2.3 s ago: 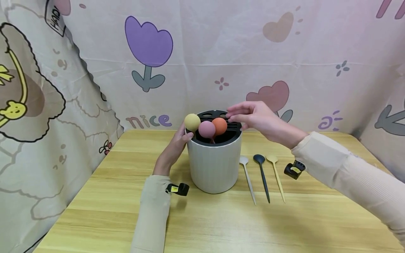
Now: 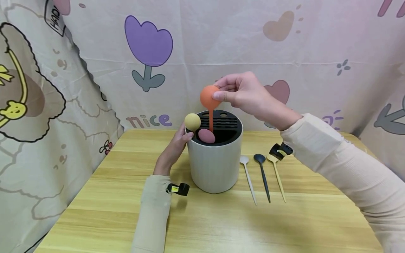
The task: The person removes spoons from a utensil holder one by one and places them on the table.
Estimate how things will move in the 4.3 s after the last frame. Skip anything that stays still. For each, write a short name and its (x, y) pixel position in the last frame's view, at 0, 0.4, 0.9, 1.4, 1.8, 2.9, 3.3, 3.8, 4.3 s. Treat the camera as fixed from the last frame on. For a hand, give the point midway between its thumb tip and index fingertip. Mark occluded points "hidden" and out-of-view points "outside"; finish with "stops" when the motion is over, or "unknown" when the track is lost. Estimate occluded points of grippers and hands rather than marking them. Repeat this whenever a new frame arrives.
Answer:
orange plastic spoon: (211, 114) (213, 106) (218, 91) (226, 94) (237, 108) (252, 153) (261, 163) (266, 170) (278, 170)
right hand: (208, 94) (212, 83) (217, 66) (224, 65) (233, 79) (251, 131) (253, 138) (259, 147) (270, 148)

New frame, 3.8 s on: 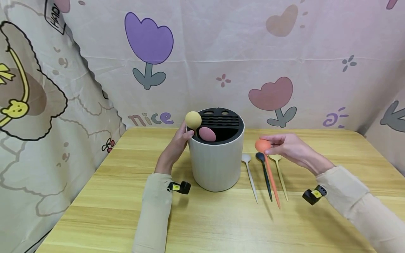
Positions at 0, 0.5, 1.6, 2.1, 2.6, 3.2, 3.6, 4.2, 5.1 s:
orange plastic spoon: (268, 169) (287, 166) (297, 174) (297, 178) (296, 180) (299, 187) stops
right hand: (261, 146) (273, 147) (288, 151) (286, 155) (285, 155) (285, 150) (275, 134) (255, 131) (222, 124)

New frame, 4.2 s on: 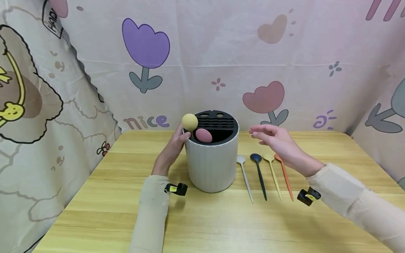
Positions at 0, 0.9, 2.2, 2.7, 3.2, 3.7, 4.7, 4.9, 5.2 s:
pink plastic spoon: (204, 136) (204, 136) (204, 135) (213, 125) (218, 109) (228, 91) (243, 128) (243, 132) (248, 140)
right hand: (249, 132) (218, 125) (203, 136) (212, 114) (218, 87) (235, 65) (243, 101) (245, 106) (244, 118)

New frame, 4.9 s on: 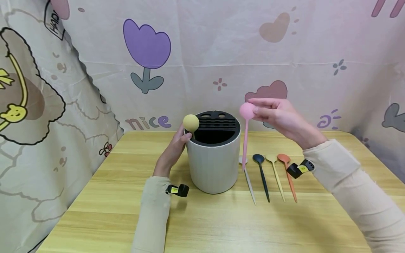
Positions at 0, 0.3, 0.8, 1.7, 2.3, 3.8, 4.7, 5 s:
pink plastic spoon: (246, 133) (250, 141) (257, 150) (282, 161) (299, 169) (305, 178) stops
right hand: (248, 106) (246, 118) (250, 127) (274, 141) (292, 153) (294, 155) (263, 124) (245, 119)

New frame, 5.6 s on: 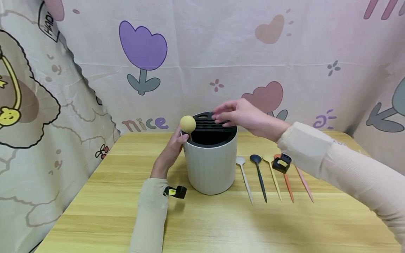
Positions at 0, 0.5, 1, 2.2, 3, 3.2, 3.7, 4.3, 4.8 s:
yellow plastic spoon: (188, 126) (188, 126) (188, 126) (202, 125) (211, 109) (216, 107) (228, 93) (248, 111) (263, 125)
right hand: (211, 114) (189, 115) (186, 118) (198, 112) (211, 87) (216, 83) (229, 66) (246, 83) (262, 102)

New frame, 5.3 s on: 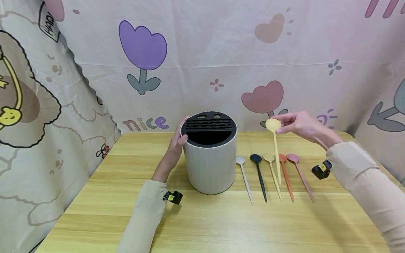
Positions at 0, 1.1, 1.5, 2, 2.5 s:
yellow plastic spoon: (276, 148) (311, 175) stops
right hand: (272, 126) (304, 156) stops

